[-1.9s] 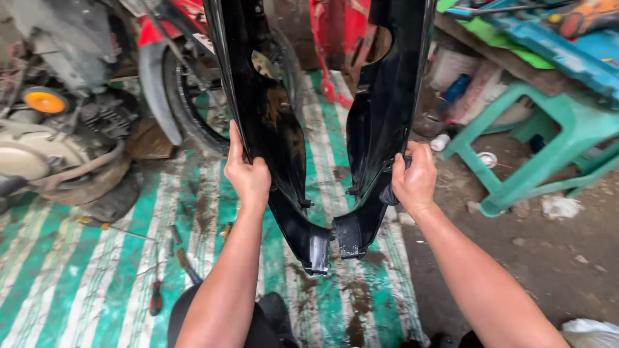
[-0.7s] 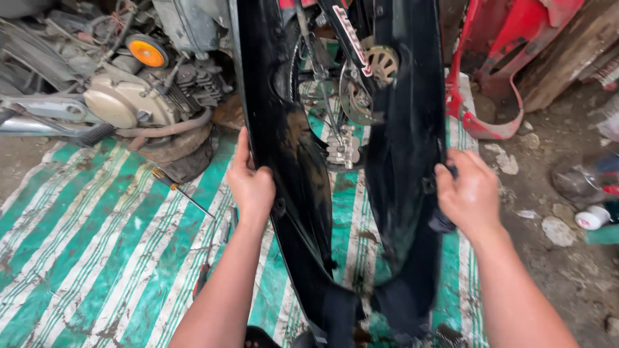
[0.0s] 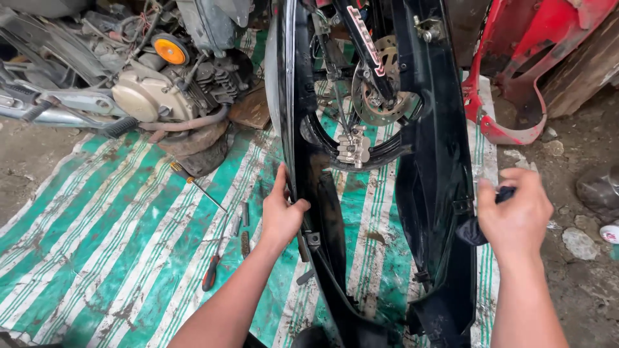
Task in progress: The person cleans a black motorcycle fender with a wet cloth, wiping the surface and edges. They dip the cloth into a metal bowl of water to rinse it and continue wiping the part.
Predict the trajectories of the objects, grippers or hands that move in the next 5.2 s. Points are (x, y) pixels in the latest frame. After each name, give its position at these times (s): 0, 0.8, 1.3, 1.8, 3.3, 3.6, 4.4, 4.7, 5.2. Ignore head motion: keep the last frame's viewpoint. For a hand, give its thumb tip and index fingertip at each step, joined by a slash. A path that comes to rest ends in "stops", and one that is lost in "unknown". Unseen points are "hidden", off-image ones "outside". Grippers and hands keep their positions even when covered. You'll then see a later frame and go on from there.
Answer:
black plastic motorcycle fender: (317, 191) (315, 163) (308, 159) (298, 168) (299, 156) (302, 164) (306, 161) stops
dark cloth: (477, 224) (311, 182) (299, 32) (307, 151) (297, 181) (299, 27) (303, 27) (298, 179) (348, 39)
left hand: (306, 204)/(282, 162) (286, 184)/(270, 159) (285, 184)/(271, 161) (288, 183)/(272, 156) (279, 183)/(269, 160) (280, 185)/(272, 162) (284, 185)/(277, 162) (280, 180)/(273, 156) (284, 186)/(274, 164)
right hand: (480, 189)/(500, 175) (300, 199)/(308, 172) (300, 54)/(299, 26) (310, 154)/(306, 138) (303, 177)/(299, 171) (293, 29)/(299, 18) (291, 31)/(297, 24) (289, 184)/(289, 167) (355, 21)/(361, 17)

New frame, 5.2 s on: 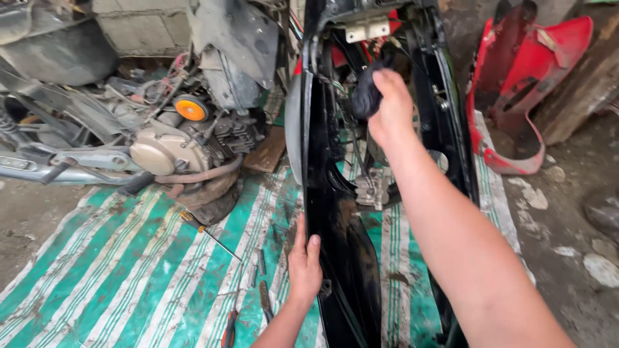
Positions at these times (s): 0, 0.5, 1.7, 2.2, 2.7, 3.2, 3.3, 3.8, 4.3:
dark cloth: (367, 94) (329, 42) (321, 58) (324, 58) (327, 72) (326, 103) (326, 109) (321, 152) (313, 57)
right hand: (374, 79)/(378, 74) (323, 49)/(321, 47) (316, 66)/(319, 72) (317, 72)/(311, 60) (329, 70)/(329, 64) (324, 113)/(316, 92) (336, 139)/(328, 125) (316, 139)/(307, 124) (317, 77)/(326, 33)

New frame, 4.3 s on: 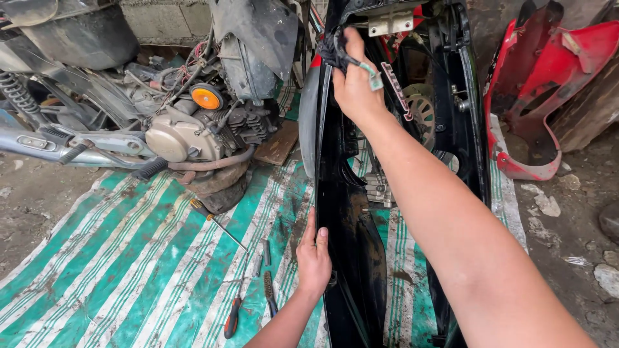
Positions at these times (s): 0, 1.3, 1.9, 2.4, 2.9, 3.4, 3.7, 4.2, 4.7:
dark cloth: (335, 50) (341, 50) (346, 88) (346, 56) (343, 91) (372, 117) (340, 35) (367, 95) (366, 114)
right hand: (337, 72)/(350, 26) (338, 78)/(335, 67) (339, 82)/(343, 80) (334, 54)/(339, 59) (338, 103)/(337, 103) (380, 110)/(378, 95) (332, 29)/(347, 34) (358, 89)/(365, 78) (360, 110)/(366, 112)

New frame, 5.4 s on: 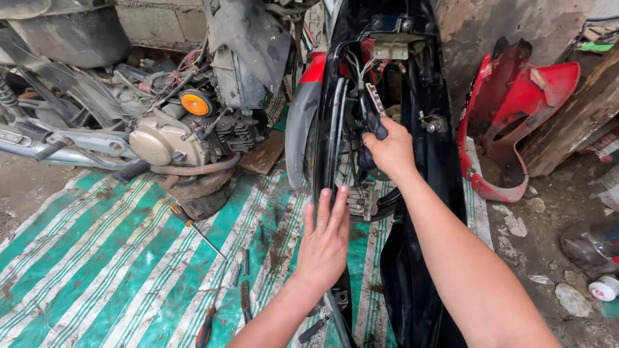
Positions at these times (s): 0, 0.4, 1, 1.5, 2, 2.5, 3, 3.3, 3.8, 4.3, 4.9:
black plastic motorcycle fender: (411, 208) (416, 208) (410, 201) (405, 197) (406, 197) (409, 196) (405, 199) (405, 198) (404, 194) (409, 204) (432, 244)
dark cloth: (372, 130) (380, 122) (364, 73) (357, 77) (393, 89) (367, 72) (380, 101) (387, 119) (373, 76) (381, 157) (484, 335)
left hand: (334, 236)/(346, 205) (372, 131)/(356, 125) (365, 122)/(364, 117) (363, 122)/(362, 117) (368, 125)/(364, 114) (364, 134)/(367, 131) (364, 135)/(367, 134) (364, 125)/(364, 120) (355, 125)/(361, 130) (357, 128)/(353, 126) (459, 325)/(448, 305)
right hand: (366, 134)/(370, 131) (375, 137)/(372, 133) (338, 72)/(347, 73) (358, 58)/(370, 62) (380, 101)/(396, 73) (352, 106)/(355, 95) (344, 96)/(349, 76) (398, 109)/(388, 101) (374, 63)/(386, 48) (378, 145)/(382, 135) (508, 335)/(487, 305)

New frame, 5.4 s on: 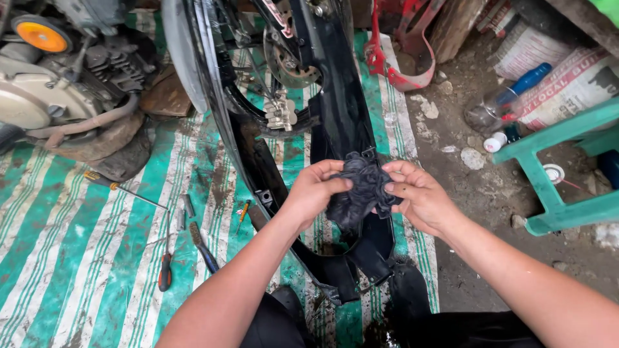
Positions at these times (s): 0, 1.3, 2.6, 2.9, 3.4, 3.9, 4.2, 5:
black plastic motorcycle fender: (339, 126) (339, 126) (304, 141) (295, 143) stops
dark cloth: (361, 190) (385, 208) (233, 116) (275, 188) (252, 117) (259, 104) (270, 134) (284, 186)
left hand: (356, 184)/(353, 167) (382, 217)/(386, 213) (244, 151)/(213, 128) (248, 158)/(214, 125) stops
right hand: (386, 190)/(381, 170) (394, 199)/(380, 198) (233, 124)/(226, 106) (275, 191)/(272, 179) (246, 128)/(245, 110) (253, 116)/(252, 98) (265, 148)/(260, 132) (284, 204)/(276, 193)

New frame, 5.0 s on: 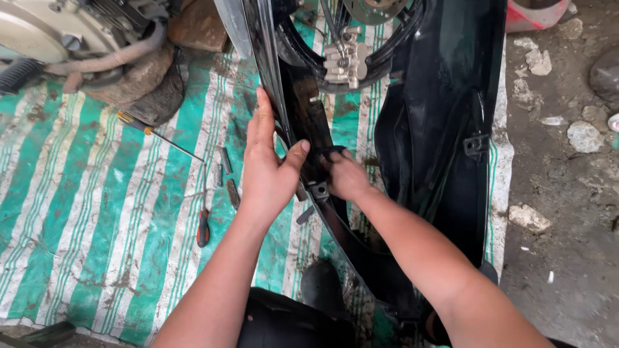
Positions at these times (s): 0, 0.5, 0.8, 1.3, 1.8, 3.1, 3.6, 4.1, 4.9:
black plastic motorcycle fender: (363, 121) (362, 121) (362, 124) (362, 127) (368, 121) (365, 135) (363, 139) (365, 141) (369, 144)
dark cloth: (333, 157) (322, 120) (338, 181) (305, 112) (331, 188) (349, 211) (376, 246) (386, 254) (399, 276)
left hand: (306, 144)/(258, 89) (306, 143)/(258, 85) (307, 144)/(259, 86) (298, 134)/(259, 94) (295, 122)/(262, 94) (301, 122)/(265, 96) (302, 119)/(269, 98) (299, 124)/(265, 103) (303, 121)/(279, 103)
right hand: (331, 180)/(323, 164) (317, 141)/(314, 122) (337, 194)/(330, 184) (312, 122)/(301, 99) (333, 195)/(326, 185) (346, 201)/(332, 189) (373, 237)/(369, 236) (380, 249)/(384, 245) (413, 304)/(394, 278)

